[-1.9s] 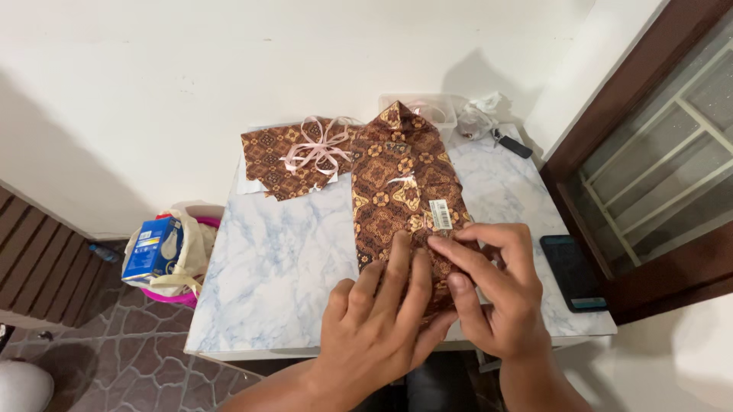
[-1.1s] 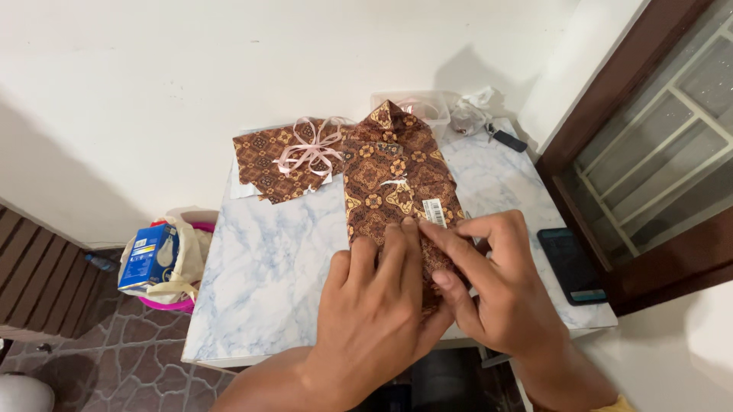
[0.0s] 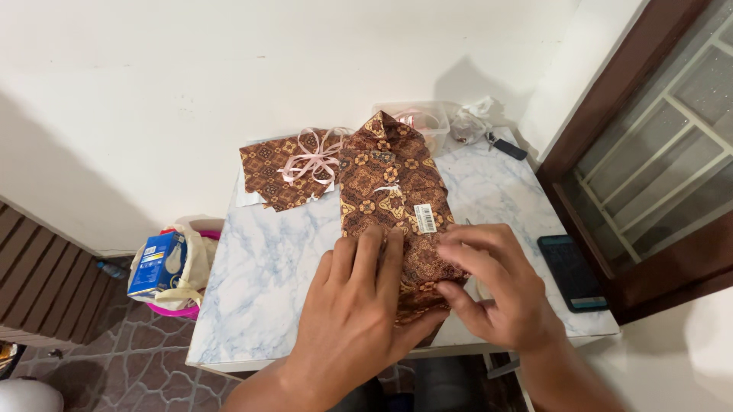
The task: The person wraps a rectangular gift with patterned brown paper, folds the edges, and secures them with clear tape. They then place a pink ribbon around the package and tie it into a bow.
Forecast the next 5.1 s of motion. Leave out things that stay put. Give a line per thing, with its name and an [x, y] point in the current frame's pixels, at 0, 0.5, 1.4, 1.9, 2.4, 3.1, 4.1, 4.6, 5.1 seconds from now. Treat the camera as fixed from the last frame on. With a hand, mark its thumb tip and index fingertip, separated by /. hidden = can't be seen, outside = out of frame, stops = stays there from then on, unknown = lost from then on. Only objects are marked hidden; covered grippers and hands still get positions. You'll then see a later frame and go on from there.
small yellowish tape roll: hidden hidden [506, 248] [506, 248] [506, 248] [506, 248] [506, 248] [520, 252] [559, 316]
left hand: [438, 314]/[393, 235] [419, 296]/[396, 228] [387, 293]/[394, 231] [394, 290]/[390, 275] [380, 284]/[381, 276] [376, 284]/[375, 268] [500, 361]/[497, 354] [497, 310]/[496, 301] [517, 324]/[521, 309]
right hand: [434, 282]/[442, 249] [437, 275]/[430, 251] [403, 282]/[408, 266] [402, 279]/[408, 269] [416, 289]/[427, 275] [422, 291]/[441, 261] [515, 274]/[515, 253] [511, 258]/[514, 249] [536, 326]/[563, 304]

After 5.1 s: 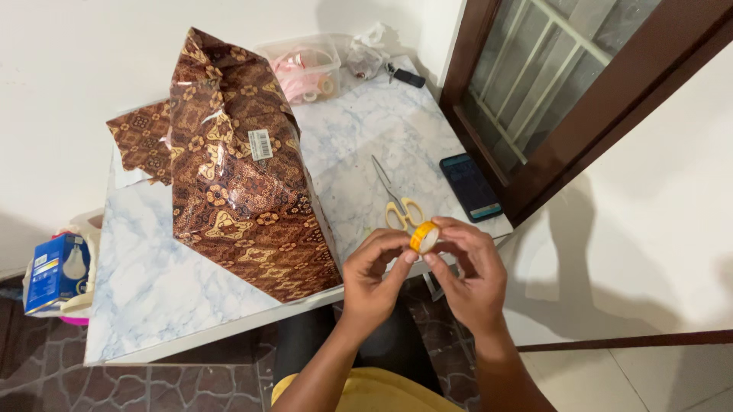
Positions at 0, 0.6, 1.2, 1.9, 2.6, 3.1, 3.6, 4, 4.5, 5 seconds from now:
small yellowish tape roll: [425, 237] [400, 263] [382, 288] [373, 315] [372, 347] [370, 339] [359, 344] [353, 355] [346, 344] [342, 333]
left hand: [412, 257]/[413, 242] [390, 269]/[402, 258] [370, 283]/[383, 281] [377, 310]/[381, 317] [360, 356]/[367, 352] [365, 345]/[372, 335] [361, 343]/[367, 333] [351, 358]/[357, 347] [347, 344]/[354, 338] [343, 333]/[353, 338]
right hand: [428, 255]/[445, 227] [414, 269]/[417, 244] [389, 289]/[388, 265] [384, 315]/[383, 297] [387, 335]/[381, 318] [376, 334]/[373, 315] [368, 343]/[366, 323] [373, 344]/[364, 330] [355, 340]/[352, 323] [364, 315]/[351, 301]

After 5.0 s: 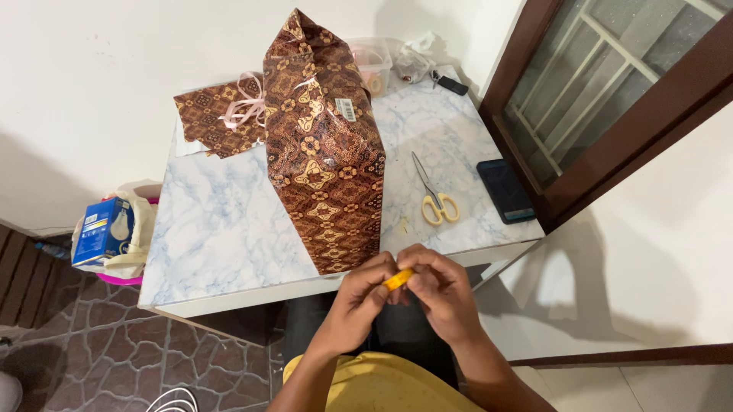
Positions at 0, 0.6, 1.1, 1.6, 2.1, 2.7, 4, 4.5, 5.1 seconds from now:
left hand: [387, 291]/[395, 299] [377, 292]/[385, 301] [386, 292]/[392, 297] [383, 291]/[393, 290] [380, 293]/[390, 298] [382, 295]/[382, 293] [387, 279]/[399, 281] stops
right hand: [409, 277]/[397, 264] [424, 323]/[428, 291] [390, 285]/[377, 257] [396, 287]/[389, 269] [405, 285]/[390, 271] [395, 290]/[388, 272] [416, 261]/[400, 259] [399, 271]/[386, 267] [408, 269]/[394, 267]

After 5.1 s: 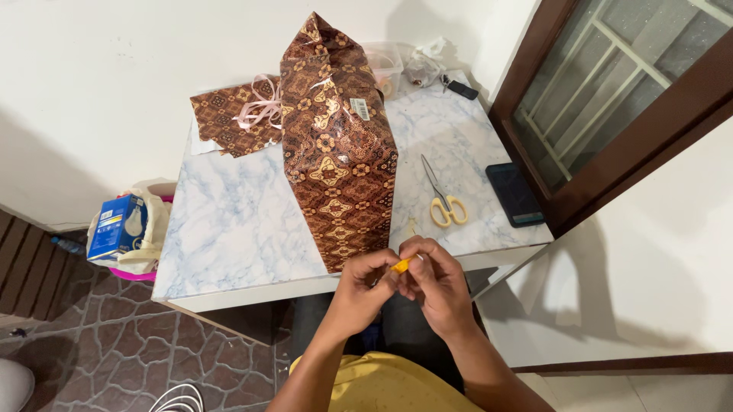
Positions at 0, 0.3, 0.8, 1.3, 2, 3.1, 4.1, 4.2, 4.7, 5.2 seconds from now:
left hand: [401, 274]/[407, 277] [399, 275]/[402, 284] [393, 274]/[401, 285] [393, 276]/[395, 288] [393, 276]/[394, 290] [377, 257]/[391, 282] [384, 259]/[382, 252] [382, 258]/[382, 251] [383, 258]/[383, 251] [385, 259]/[388, 255]
right hand: [417, 262]/[403, 261] [410, 270]/[400, 264] [412, 273]/[398, 268] [407, 275]/[396, 270] [410, 273]/[397, 268] [413, 270]/[397, 259] [398, 274]/[402, 250] [399, 269]/[399, 249] [399, 267]/[399, 242] [401, 260]/[395, 238]

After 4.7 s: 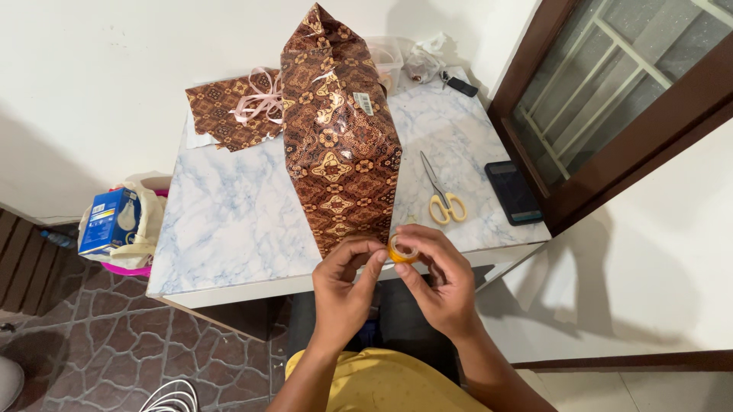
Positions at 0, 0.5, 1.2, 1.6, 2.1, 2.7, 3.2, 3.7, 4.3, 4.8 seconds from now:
gift wrapped in brown patterned paper: [340, 135] [340, 135] [340, 135] [340, 135] [340, 135] [340, 135] [340, 135] [338, 121] [338, 112] [327, 104]
small yellowish tape roll: [403, 250] [408, 251] [419, 253] [417, 258] [408, 253] [409, 246] [408, 267] hidden hidden hidden
left hand: [383, 256]/[383, 249] [385, 257]/[388, 253] [374, 256]/[368, 248] [397, 263]/[392, 246] [389, 254]/[386, 245] [389, 257]/[390, 249] [376, 269]/[375, 259] [389, 201]/[366, 149] [377, 188]/[346, 133] [354, 180]/[325, 135]
right hand: [400, 266]/[400, 240] [401, 259]/[395, 236] [402, 251]/[404, 247] [403, 257]/[401, 248] [399, 257]/[399, 239] [405, 252]/[399, 232] [390, 266]/[390, 258] [434, 151]/[426, 147] [397, 125]/[394, 123] [375, 130]/[371, 127]

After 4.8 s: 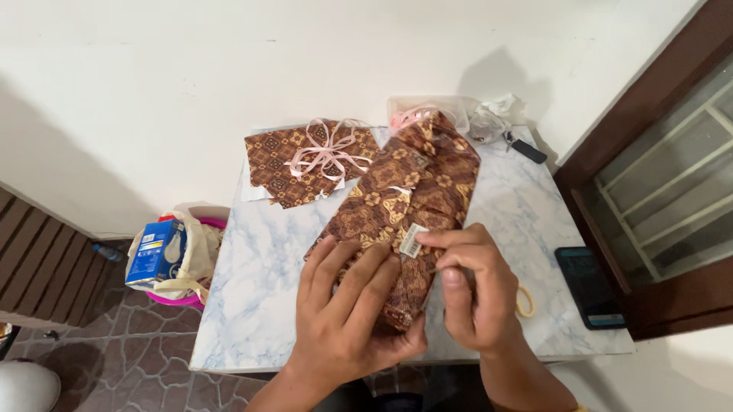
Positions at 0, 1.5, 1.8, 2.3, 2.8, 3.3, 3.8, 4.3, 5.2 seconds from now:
gift wrapped in brown patterned paper: [395, 220] [409, 231] [409, 231] [409, 231] [409, 231] [409, 231] [409, 231] [409, 231] [404, 226]
small yellowish tape roll: hidden [443, 265] [444, 261] [419, 265] [423, 262] [420, 269] [419, 269] [419, 266] [436, 273]
left hand: [419, 310]/[391, 260] [393, 260]/[385, 240] [384, 249]/[381, 238] [377, 231]/[374, 223] [378, 230]/[369, 227] [380, 237]/[372, 233] [376, 236]/[377, 228] [358, 241]/[373, 231] [395, 308]/[382, 243]
right hand: [452, 263]/[446, 256] [415, 261]/[417, 238] [403, 270]/[427, 234] [412, 278]/[433, 261] [417, 277]/[431, 263] [413, 283]/[422, 265] [411, 284]/[425, 267] [412, 281]/[423, 267] [427, 280]/[435, 275]

